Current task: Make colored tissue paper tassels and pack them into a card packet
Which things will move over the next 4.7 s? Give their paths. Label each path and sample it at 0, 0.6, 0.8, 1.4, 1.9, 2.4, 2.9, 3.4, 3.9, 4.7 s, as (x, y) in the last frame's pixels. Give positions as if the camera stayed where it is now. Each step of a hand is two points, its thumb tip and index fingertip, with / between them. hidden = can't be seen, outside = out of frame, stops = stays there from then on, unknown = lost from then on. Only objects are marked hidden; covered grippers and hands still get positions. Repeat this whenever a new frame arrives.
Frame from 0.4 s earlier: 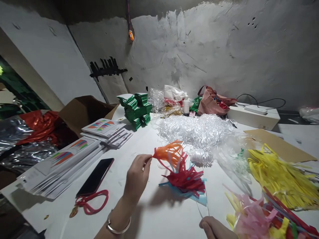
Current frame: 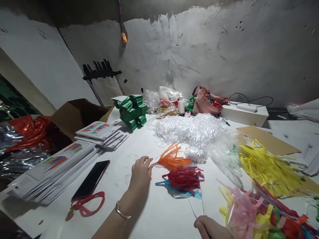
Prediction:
red paper tassel: (184, 178) (201, 196) (211, 208) outside outside outside outside outside outside (225, 236)
white ribbon string: hidden (187, 219) (193, 226) (218, 221) (216, 221) (212, 220) (212, 220) (212, 219) (212, 222) (205, 206)
left hand: (153, 165)/(157, 162) (186, 210)/(195, 209) (195, 216)/(197, 221) (209, 228)/outside (209, 227)/outside (212, 229)/outside (216, 238)/outside (205, 223)/(205, 227) (208, 224)/(206, 228) (188, 206)/(188, 216)

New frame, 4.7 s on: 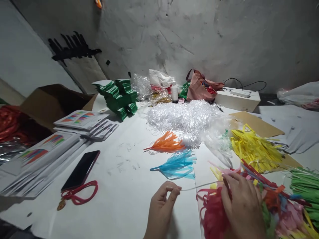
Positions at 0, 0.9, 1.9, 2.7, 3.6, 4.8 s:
red paper tassel: (214, 211) (229, 200) stops
blue paper tassel: (176, 167) (192, 192) (194, 230) (191, 221) (189, 219) (209, 203)
white ribbon string: (197, 187) (182, 203) (196, 209) (199, 190) (195, 186) (180, 178)
left hand: (181, 188)/(181, 197) (177, 195)/(180, 192) (198, 213)/(196, 218) (190, 197)/(189, 199) (187, 201)/(185, 201) (160, 174)/(159, 178)
right hand: (217, 187)/(216, 181) (186, 201)/(181, 197) (197, 214)/(194, 207) (204, 203)/(203, 216) (198, 211)/(199, 229) (221, 186)/(220, 185)

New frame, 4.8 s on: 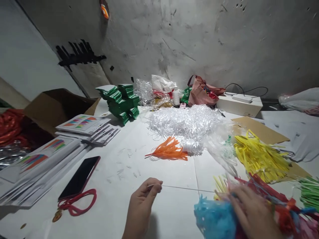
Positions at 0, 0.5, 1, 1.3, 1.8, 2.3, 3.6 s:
orange paper tassel: (168, 151) (167, 151) (183, 171) (195, 212) outside outside (203, 238)
blue paper tassel: (214, 216) (218, 210) (223, 204) stops
white ribbon string: (184, 189) (183, 199) (182, 212) (181, 223) (213, 225) hidden hidden
left hand: (163, 183)/(162, 188) (157, 154)/(159, 153) (163, 173)/(170, 174) (191, 211)/(190, 215) (210, 236)/(204, 226) outside/(207, 230) (203, 222)/(199, 219)

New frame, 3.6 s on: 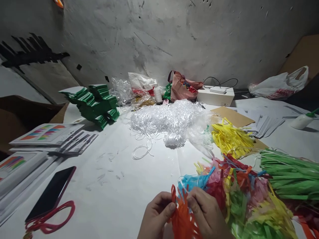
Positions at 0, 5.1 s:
orange paper tassel: (182, 218) (190, 192)
right hand: (188, 199)/(188, 212) (245, 182)/(243, 183)

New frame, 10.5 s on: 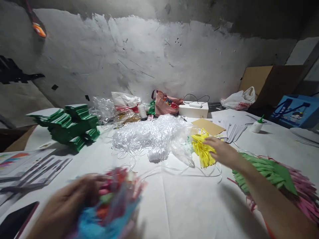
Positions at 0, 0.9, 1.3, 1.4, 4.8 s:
red paper tassel: (119, 183) (160, 175) hidden hidden hidden
blue paper tassel: (102, 222) (145, 179) (179, 226) (179, 228) (155, 212)
bunch of multicolored paper tassels: (112, 202) (156, 205) (164, 205) (166, 207) (143, 206)
white ribbon string: (174, 171) (190, 175) (190, 175) (190, 175) (183, 182)
left hand: (116, 185)/(123, 182) (164, 198)/(165, 187) (165, 204)/(155, 172) (167, 206)/(156, 173) (145, 193)/(149, 189)
right hand: (209, 152)/(202, 145) (154, 220)/(153, 199) (158, 223)/(158, 181) (156, 223)/(156, 187) (197, 189)/(196, 194)

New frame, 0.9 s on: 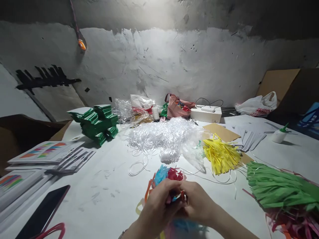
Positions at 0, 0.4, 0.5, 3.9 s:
blue paper tassel: (161, 176) (194, 228) (194, 230) (168, 210)
bunch of multicolored paper tassels: (172, 202) (179, 204) (180, 206) (157, 202)
white ribbon string: (204, 178) (204, 178) (204, 178) (195, 185)
left hand: (179, 198)/(181, 187) (179, 204)/(169, 171) (180, 206)/(170, 172) (160, 190)/(162, 187)
right hand: (170, 217)/(168, 197) (174, 220)/(174, 180) (172, 220)/(172, 185) (211, 194)/(209, 200)

